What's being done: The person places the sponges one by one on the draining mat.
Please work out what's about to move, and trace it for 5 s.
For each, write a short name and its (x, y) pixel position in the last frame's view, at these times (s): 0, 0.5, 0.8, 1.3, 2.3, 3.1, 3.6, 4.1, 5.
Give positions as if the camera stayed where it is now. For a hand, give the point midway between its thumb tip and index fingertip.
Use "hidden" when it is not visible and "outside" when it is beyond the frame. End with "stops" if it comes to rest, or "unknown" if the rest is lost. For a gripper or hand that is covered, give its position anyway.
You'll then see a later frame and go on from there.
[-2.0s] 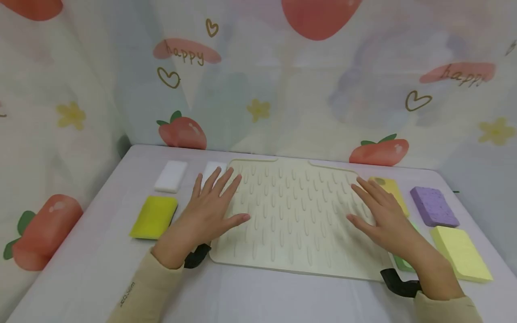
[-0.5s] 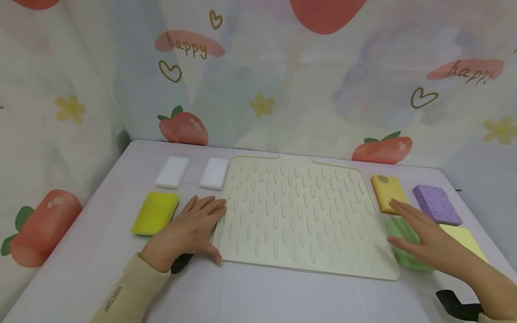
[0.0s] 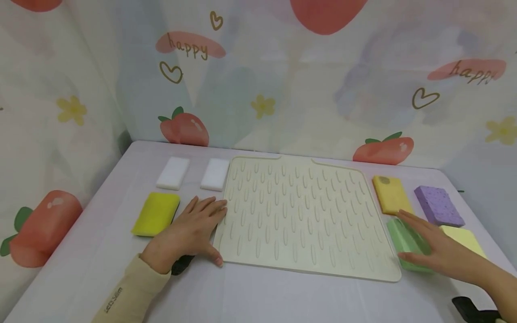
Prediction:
light green sponge: (410, 246) (411, 244) (411, 244) (412, 243) (395, 233) (371, 228) (359, 227) (344, 225) (338, 225)
right hand: (403, 231) (408, 240) (409, 241) (410, 239) (392, 230) (366, 227) (354, 226) (341, 225) (335, 223)

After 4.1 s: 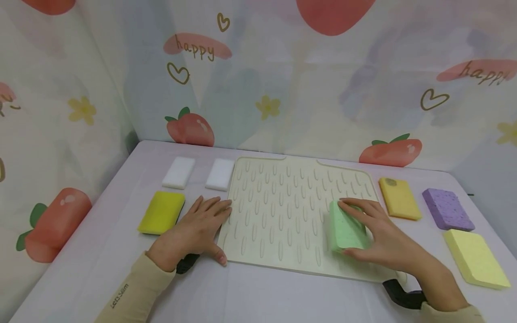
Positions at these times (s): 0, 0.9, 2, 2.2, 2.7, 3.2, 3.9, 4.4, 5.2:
light green sponge: (350, 227) (342, 227) (328, 230) (320, 229) (306, 231) (297, 232) (281, 235) (268, 233) (250, 231)
left hand: (239, 234) (243, 227) (238, 213) (238, 213) (243, 214) (246, 230) (244, 235) unknown
right hand: (346, 226) (340, 225) (326, 228) (318, 228) (305, 230) (296, 231) (280, 232) (268, 231) (252, 230)

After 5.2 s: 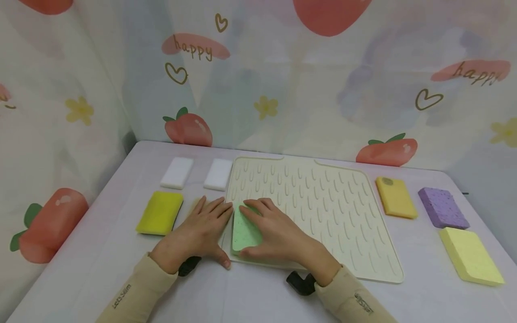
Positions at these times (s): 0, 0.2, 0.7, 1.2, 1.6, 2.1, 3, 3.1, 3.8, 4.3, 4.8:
right hand: (250, 228) (247, 229) (247, 230) (251, 224) (265, 223) (281, 219) (315, 216) (319, 216) (346, 219) (369, 223) (390, 225)

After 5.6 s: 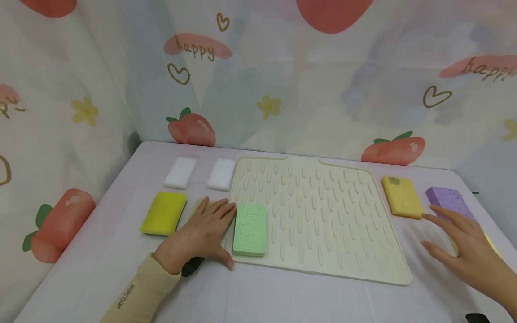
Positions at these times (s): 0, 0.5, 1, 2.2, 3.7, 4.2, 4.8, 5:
pale yellow sponge: (486, 251) (486, 251) (486, 251) (478, 256) (438, 244) (414, 237) (393, 232) (384, 228)
right hand: (429, 227) (446, 228) (457, 232) (470, 239) (432, 228) (407, 223) (390, 216) (383, 213)

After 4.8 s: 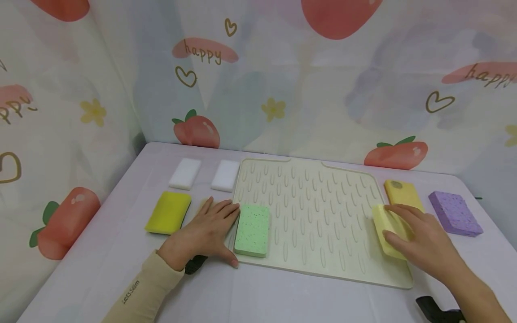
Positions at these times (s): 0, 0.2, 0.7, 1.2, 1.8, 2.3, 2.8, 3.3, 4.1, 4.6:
pale yellow sponge: (396, 232) (387, 229) (377, 228) (362, 229) (345, 229) (329, 230) (314, 231) (300, 232) stops
right hand: (392, 219) (385, 216) (374, 217) (361, 218) (344, 218) (329, 220) (316, 221) (302, 222) (299, 233) (300, 234)

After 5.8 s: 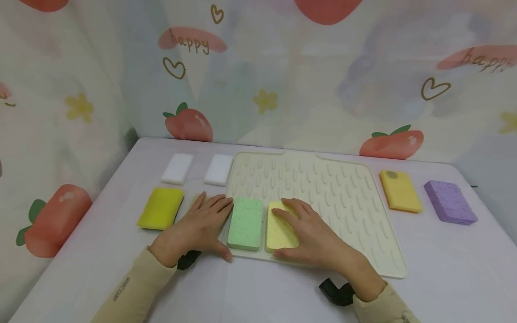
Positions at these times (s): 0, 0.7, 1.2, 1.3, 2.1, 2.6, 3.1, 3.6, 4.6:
right hand: (282, 231) (314, 215) (362, 201) (370, 198) (389, 202) (394, 194) stops

